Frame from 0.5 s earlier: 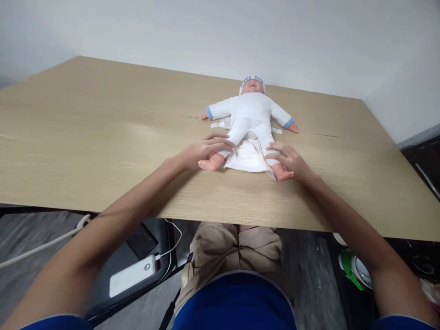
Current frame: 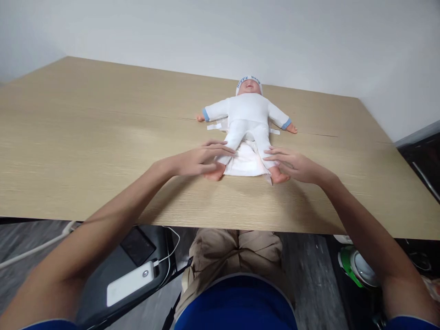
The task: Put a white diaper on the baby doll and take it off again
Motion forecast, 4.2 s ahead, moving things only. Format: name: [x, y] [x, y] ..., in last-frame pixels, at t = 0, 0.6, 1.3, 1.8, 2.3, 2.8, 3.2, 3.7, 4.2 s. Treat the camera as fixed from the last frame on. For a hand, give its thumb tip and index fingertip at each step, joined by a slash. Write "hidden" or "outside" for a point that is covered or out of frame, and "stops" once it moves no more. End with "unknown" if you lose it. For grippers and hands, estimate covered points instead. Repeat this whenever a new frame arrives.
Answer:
white diaper: [246, 159] [247, 144] [249, 118] [246, 131] [244, 131] [249, 141] [250, 142] [248, 137] [249, 132]
left hand: [220, 170]/[236, 158] [232, 141]/[231, 141] [242, 105]/[239, 109] [238, 118]/[230, 128] [237, 116]/[229, 127] [273, 132]/[269, 130] [271, 144]/[266, 136] [269, 145]/[268, 134] [267, 144]/[271, 122]
right hand: [274, 166]/[262, 161] [272, 145]/[266, 148] [258, 110]/[264, 118] [271, 132]/[272, 131] [264, 144]/[255, 128] [277, 146]/[280, 148] [273, 150]/[282, 154] [268, 131]/[276, 140] [262, 117]/[268, 134]

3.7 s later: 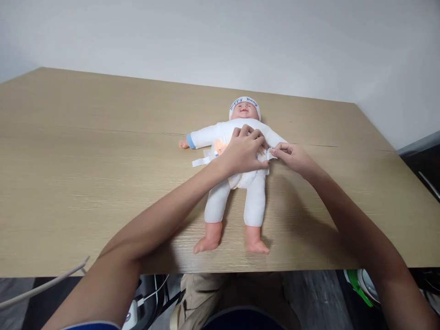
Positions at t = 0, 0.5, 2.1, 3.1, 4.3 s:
left hand: [267, 163]/[265, 150] [264, 162]/[268, 137] unknown
right hand: [265, 150]/[275, 158] [258, 135]/[265, 151] [225, 138]/[219, 141] [228, 135]/[240, 148] [241, 147]/[244, 144]

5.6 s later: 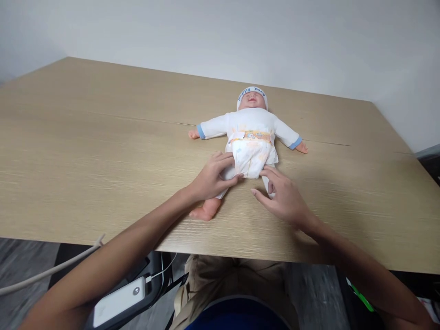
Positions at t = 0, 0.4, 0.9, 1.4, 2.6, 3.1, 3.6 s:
left hand: [243, 175]/[239, 174] [242, 172]/[228, 169] [243, 175]/[239, 168] [243, 165]/[244, 167] [244, 163]/[242, 173] [247, 182]/[244, 173] [241, 180]/[243, 171]
right hand: [254, 190]/[255, 180] [259, 178]/[271, 170] [260, 178]/[264, 177] [257, 174]/[262, 180] [257, 171]/[259, 175] [254, 175]/[258, 177] [253, 179]/[255, 175]

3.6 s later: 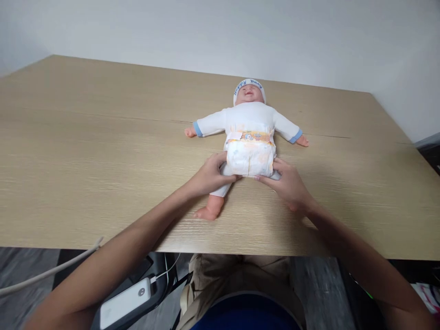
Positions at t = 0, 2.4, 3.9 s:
baby doll in white outfit: [250, 139] [313, 275] outside
white diaper: [250, 154] outside outside
left hand: [242, 177]/[244, 168] outside/[246, 280] outside
right hand: [254, 175]/[256, 171] [333, 230]/[315, 207] [289, 291]/[284, 288]

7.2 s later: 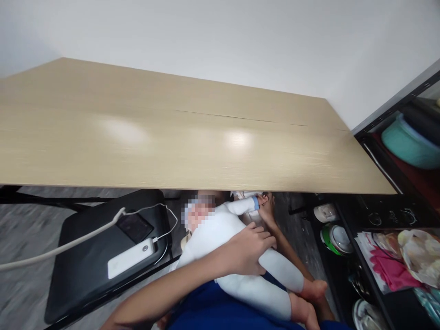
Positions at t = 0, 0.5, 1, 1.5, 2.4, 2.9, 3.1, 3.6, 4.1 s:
baby doll in white outfit: [230, 247] [229, 248] [235, 249] [228, 256] [242, 180] [237, 152] [236, 142] [235, 123] [235, 121]
white diaper: hidden [256, 209] [249, 194] [249, 194] hidden hidden hidden hidden hidden
left hand: [265, 271]/[273, 254] [264, 272]/[272, 253] [270, 279]/[282, 260] [198, 270]/[190, 253] [216, 163]/[211, 152] [215, 135]/[205, 133] [214, 127]/[204, 123] [215, 111]/[205, 108] [213, 110]/[205, 104]

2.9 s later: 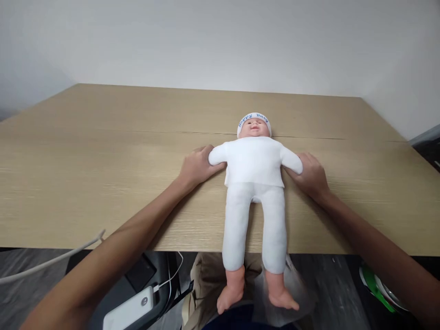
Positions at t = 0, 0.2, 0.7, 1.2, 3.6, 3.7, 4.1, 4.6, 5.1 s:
baby doll in white outfit: [254, 183] [252, 166] [249, 137] [248, 135] [250, 131] stops
white diaper: hidden hidden hidden hidden [280, 317] [276, 316] [253, 264] [255, 274] [253, 272]
left hand: [226, 162]/[214, 158] [225, 149]/[213, 145] [225, 128]/[215, 125] [223, 128]/[215, 120] outside unknown
right hand: [286, 164]/[290, 161] [280, 151]/[285, 147] [271, 129]/[278, 128] [276, 133]/[281, 126] outside outside [267, 282]/[265, 258] [283, 264]/[284, 248] [298, 215]/[295, 206]

